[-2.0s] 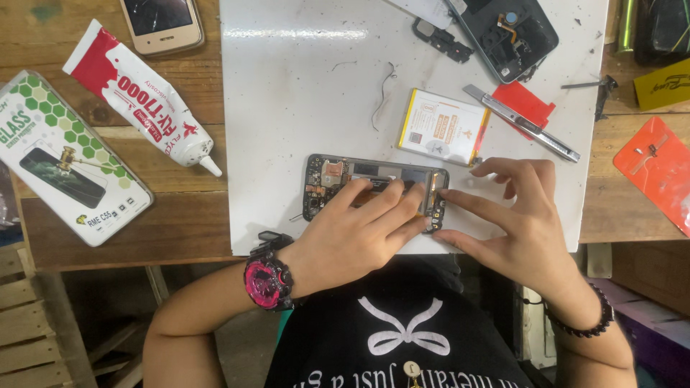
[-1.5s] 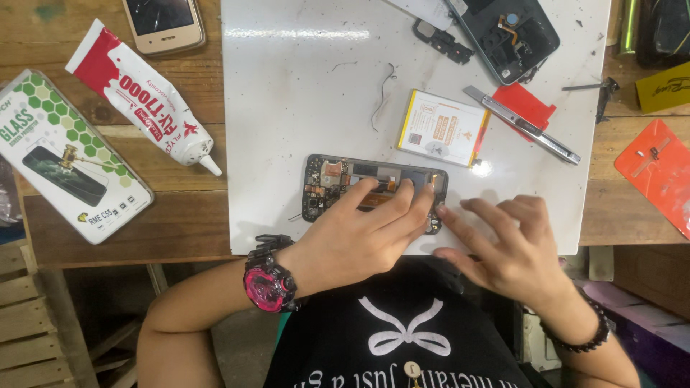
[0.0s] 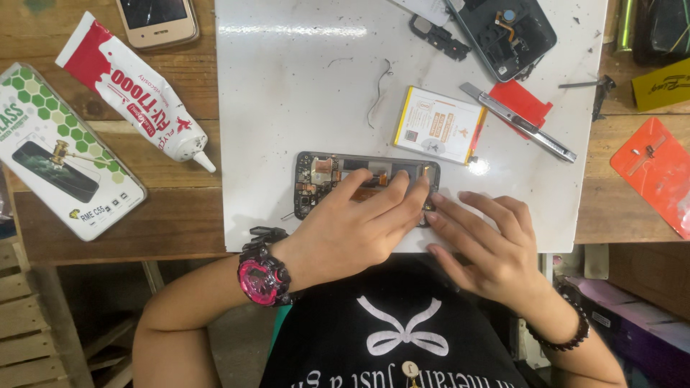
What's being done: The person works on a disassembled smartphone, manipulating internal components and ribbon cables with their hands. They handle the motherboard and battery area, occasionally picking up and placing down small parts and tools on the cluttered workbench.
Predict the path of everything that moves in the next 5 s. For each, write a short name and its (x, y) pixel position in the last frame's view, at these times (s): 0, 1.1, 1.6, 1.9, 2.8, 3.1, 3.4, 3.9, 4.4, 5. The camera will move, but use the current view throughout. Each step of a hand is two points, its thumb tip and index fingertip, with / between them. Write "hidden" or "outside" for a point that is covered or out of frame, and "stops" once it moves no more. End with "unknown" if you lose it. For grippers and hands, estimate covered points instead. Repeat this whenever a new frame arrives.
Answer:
left hand: (404, 224)/(410, 200) (400, 222)/(406, 199) (398, 222)/(401, 202) (399, 220)/(402, 204) (396, 224)/(402, 205) (396, 225)/(399, 208) (396, 221)/(394, 207) (396, 219)/(400, 197) (394, 218)/(397, 201) (395, 220)/(396, 206)
right hand: (431, 239)/(434, 214) (434, 235)/(430, 213) (427, 238)/(427, 211) (429, 235)/(430, 209) (435, 227)/(426, 210) (435, 227)/(427, 213) (437, 225)/(430, 211) (442, 230)/(427, 219) (440, 225)/(422, 209) (429, 225)/(423, 207)

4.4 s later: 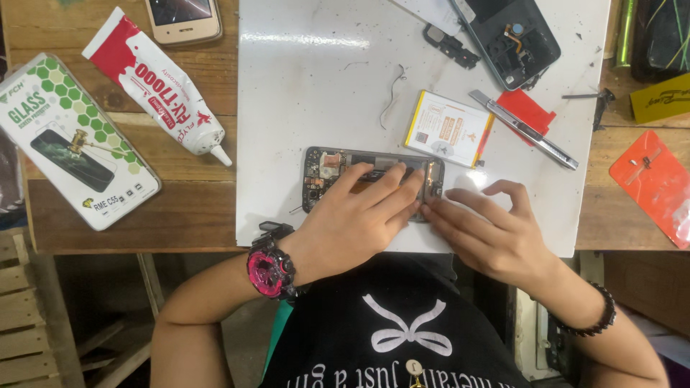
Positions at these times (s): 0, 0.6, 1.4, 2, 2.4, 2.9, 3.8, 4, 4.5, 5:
left hand: (402, 216)/(406, 200) (403, 218)/(405, 204) (410, 219)/(419, 202) (408, 219)/(415, 201) (408, 223)/(421, 203) (414, 219)/(419, 198) (403, 221)/(420, 203) (403, 220)/(421, 204) (402, 220)/(420, 203) (419, 227)/(411, 206)
right hand: (446, 225)/(430, 209) (436, 225)/(431, 207) (441, 223)/(440, 184) (444, 225)/(444, 184) (444, 223)/(443, 186) (443, 222)/(441, 184) (463, 203)/(446, 192) (464, 202)/(443, 190) (463, 202)/(442, 189) (457, 198)/(445, 192)

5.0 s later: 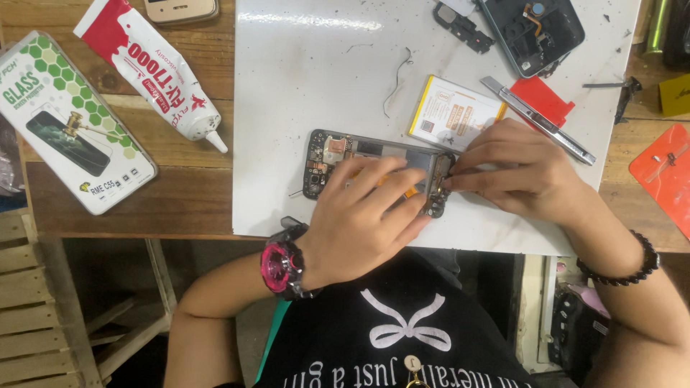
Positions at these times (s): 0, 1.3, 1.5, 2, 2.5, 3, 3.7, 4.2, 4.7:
small black circuit board: (439, 197) (441, 205) (439, 206) (440, 211) (442, 205) stops
left hand: (425, 220)/(417, 198) (411, 218)/(425, 199) (405, 221)/(425, 200) (407, 221)/(434, 209) (416, 223)/(431, 200) (412, 215)/(424, 198) (415, 217)/(425, 201) (418, 217)/(423, 196) (417, 217)/(414, 197)
right hand: (466, 191)/(454, 185) (459, 205)/(450, 197) (458, 210)/(447, 196) (443, 230)/(449, 205) (444, 224)/(448, 196) (440, 222)/(444, 206) (443, 223)/(438, 209) (439, 220)/(441, 211) (441, 218)/(441, 212)

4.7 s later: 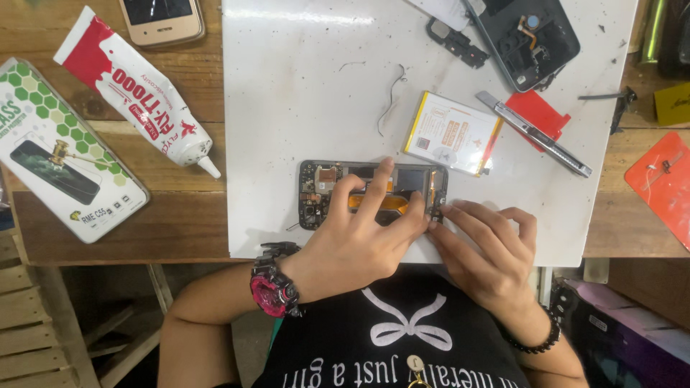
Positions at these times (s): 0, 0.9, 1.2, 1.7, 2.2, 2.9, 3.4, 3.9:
left hand: (413, 231)/(410, 210) (406, 231)/(409, 214) (408, 230)/(410, 215) (411, 237)/(407, 214) (395, 232)/(410, 209) (394, 230)/(412, 205) (401, 235)/(426, 211) (401, 234)/(418, 211)
right hand: (437, 229)/(437, 224) (435, 230)/(441, 221) (442, 230)/(436, 223) (447, 228)/(447, 214) (445, 216)/(454, 209) (444, 214)/(441, 194) (447, 217)/(436, 194) (446, 216)/(440, 199)

